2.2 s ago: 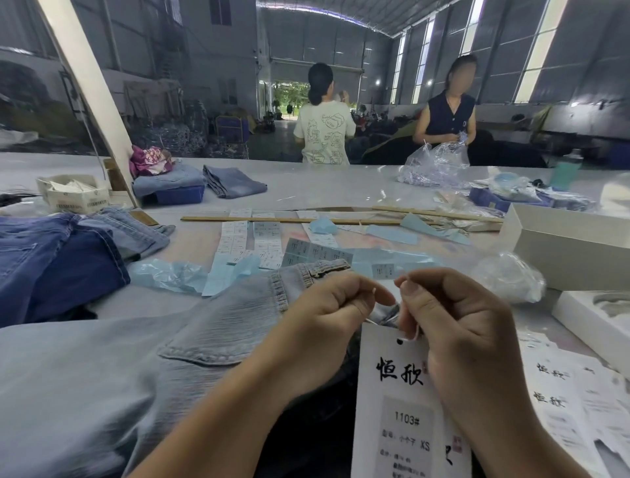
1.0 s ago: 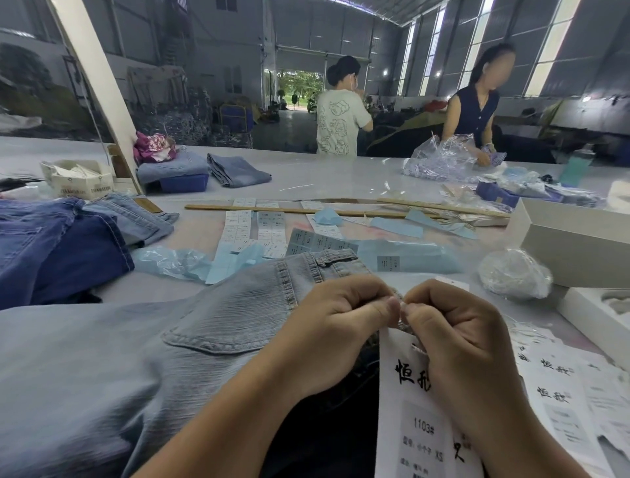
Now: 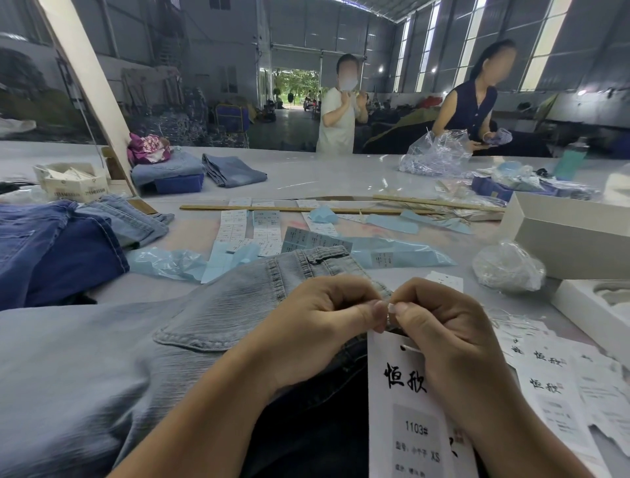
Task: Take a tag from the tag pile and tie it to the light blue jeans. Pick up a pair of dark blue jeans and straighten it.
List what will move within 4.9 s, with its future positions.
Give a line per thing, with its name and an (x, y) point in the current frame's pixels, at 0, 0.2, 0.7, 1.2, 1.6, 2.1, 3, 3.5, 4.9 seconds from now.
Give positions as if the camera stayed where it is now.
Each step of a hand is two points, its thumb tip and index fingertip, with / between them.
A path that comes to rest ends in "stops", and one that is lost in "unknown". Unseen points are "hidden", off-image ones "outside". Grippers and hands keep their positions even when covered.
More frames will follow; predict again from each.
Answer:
dark blue jeans: (37, 248) (37, 248) (37, 248) (37, 248) (37, 248) (37, 248) (37, 248) (37, 248) outside
left hand: (392, 303)/(394, 328) (386, 290)/(397, 311) (381, 292)/(388, 312) (389, 297)/(389, 317) (391, 302)/(395, 315) (390, 303)/(390, 320) (392, 301)/(397, 307) (400, 324)/(399, 320) outside
right hand: (396, 307)/(391, 330) (397, 289)/(381, 305) (378, 304)/(371, 316) (397, 290)/(393, 318) (396, 285)/(387, 314) (397, 292)/(390, 321) (401, 298)/(400, 330) (401, 317)/(401, 339) outside

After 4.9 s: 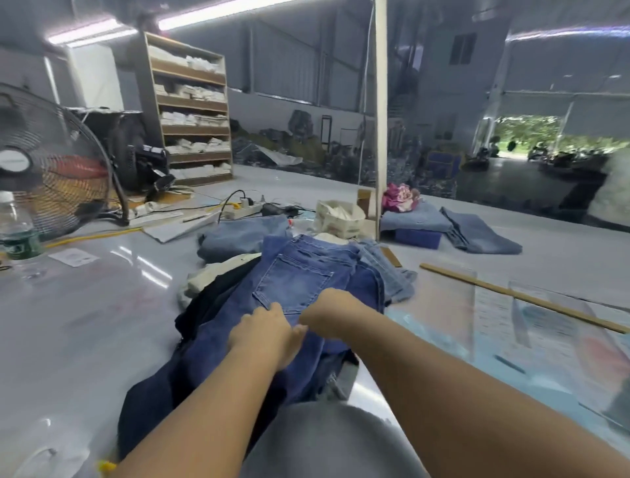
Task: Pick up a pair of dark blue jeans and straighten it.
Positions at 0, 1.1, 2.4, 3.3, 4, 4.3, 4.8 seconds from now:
dark blue jeans: (285, 301) (293, 309) (283, 311) (252, 316) (270, 320) (271, 320) (293, 329)
left hand: (303, 321)/(271, 308) (308, 360)/(297, 312) (246, 268)/(245, 267) (212, 275)/(206, 273) (227, 258)/(227, 274) (235, 276)/(228, 267) (274, 307)/(277, 276)
right hand: (310, 315)/(311, 318) (328, 309)/(358, 330) (330, 291)/(333, 288) (315, 281)/(316, 290) (263, 317)/(269, 322) (305, 286)/(303, 288) (311, 316)/(315, 315)

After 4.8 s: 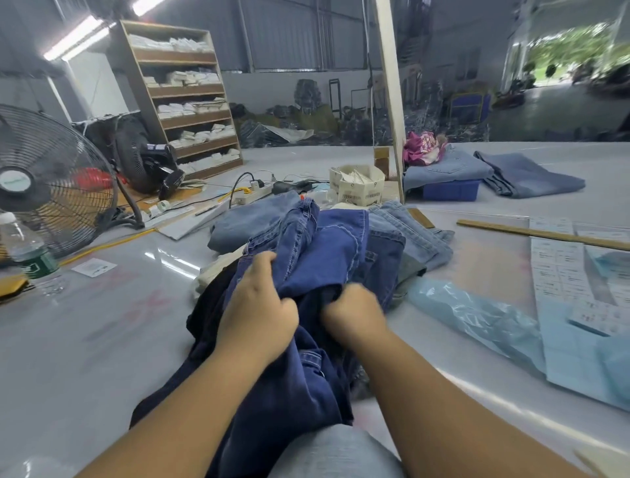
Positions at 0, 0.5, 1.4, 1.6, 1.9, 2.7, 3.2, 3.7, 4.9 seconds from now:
dark blue jeans: (300, 325) (306, 318) (295, 289) (310, 276) (382, 242) hidden hidden hidden hidden
left hand: (279, 298)/(277, 261) (300, 267)/(297, 289) (325, 302)/(319, 280) (339, 322)/(331, 298) (367, 317)/(383, 314) unknown
right hand: (328, 302)/(334, 299) (324, 296)/(313, 285) (318, 243)/(328, 255) (357, 188)/(341, 214) (471, 157)/(470, 153) unknown

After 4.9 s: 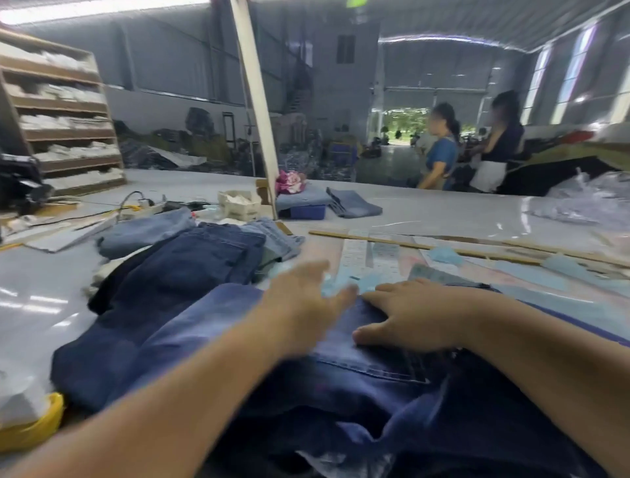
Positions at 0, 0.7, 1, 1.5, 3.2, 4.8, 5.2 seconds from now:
dark blue jeans: (359, 379) (419, 388) (422, 364) (406, 389) (356, 383) (407, 357) (438, 378)
left hand: (351, 293)/(329, 271) (465, 302)/(455, 291) (410, 226)/(405, 219) (547, 271)/(471, 307) (382, 331)/(365, 335) unknown
right hand: (349, 333)/(359, 299) (519, 355)/(532, 347) (532, 342)/(534, 359) (495, 355)/(488, 344) (384, 363)/(419, 276) (425, 322)/(444, 266) (506, 308)/(493, 284)

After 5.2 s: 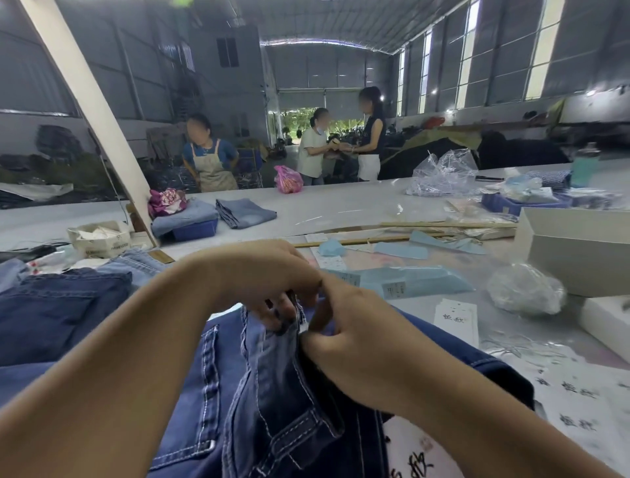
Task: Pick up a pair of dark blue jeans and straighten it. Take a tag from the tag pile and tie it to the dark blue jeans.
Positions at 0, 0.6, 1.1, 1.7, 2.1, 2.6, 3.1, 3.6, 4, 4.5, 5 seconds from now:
dark blue jeans: (276, 404) (354, 399) stops
left hand: (319, 298)/(321, 309) (272, 277)/(260, 277) (288, 306)/(286, 307) (274, 312)/(287, 308) (297, 330)/(300, 309) (304, 337)/(306, 308) (306, 301)/(311, 303) (301, 304)/(300, 298) (310, 303)/(318, 297) (312, 278)/(316, 293) (310, 308)/(310, 300)
right hand: (302, 322)/(293, 297) (344, 273)/(346, 255) (339, 319)/(340, 313) (341, 321)/(338, 308) (335, 327)/(339, 312) (336, 317)/(335, 310) (317, 310)/(316, 309) (330, 299)/(333, 304) (307, 288)/(317, 299) (323, 290)/(317, 293) (316, 317)/(312, 304)

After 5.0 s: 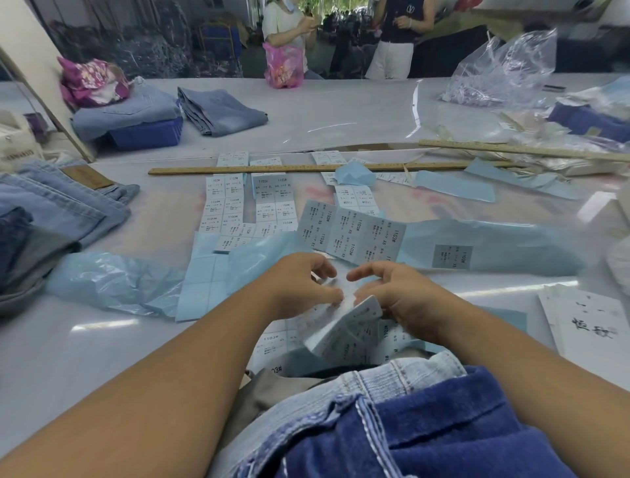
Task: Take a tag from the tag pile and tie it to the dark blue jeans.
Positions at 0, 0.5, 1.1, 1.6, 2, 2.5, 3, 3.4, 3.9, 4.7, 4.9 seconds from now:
blue backing sheet of size stickers: (349, 330) (342, 305) (344, 297) (344, 308) (344, 304) (357, 308) (479, 313) stops
small white size sticker: hidden (351, 258) (344, 243) (352, 268) (332, 237) (355, 200) (553, 253) outside outside (613, 360) (599, 363)
left hand: (342, 292)/(339, 275) (322, 264)/(314, 249) (328, 254)/(324, 231) (355, 259)/(352, 267) (318, 227)/(321, 234) (345, 189)/(348, 188) outside outside (626, 328)/(629, 344) (592, 346)/(600, 364) (583, 348)/(581, 368)
right hand: (354, 309)/(345, 284) (362, 313)/(334, 287) (355, 280)/(344, 279) (353, 287)/(337, 283) (359, 289)/(346, 281) (382, 276)/(376, 260) outside/(619, 252) outside outside outside (614, 364)/(629, 377)

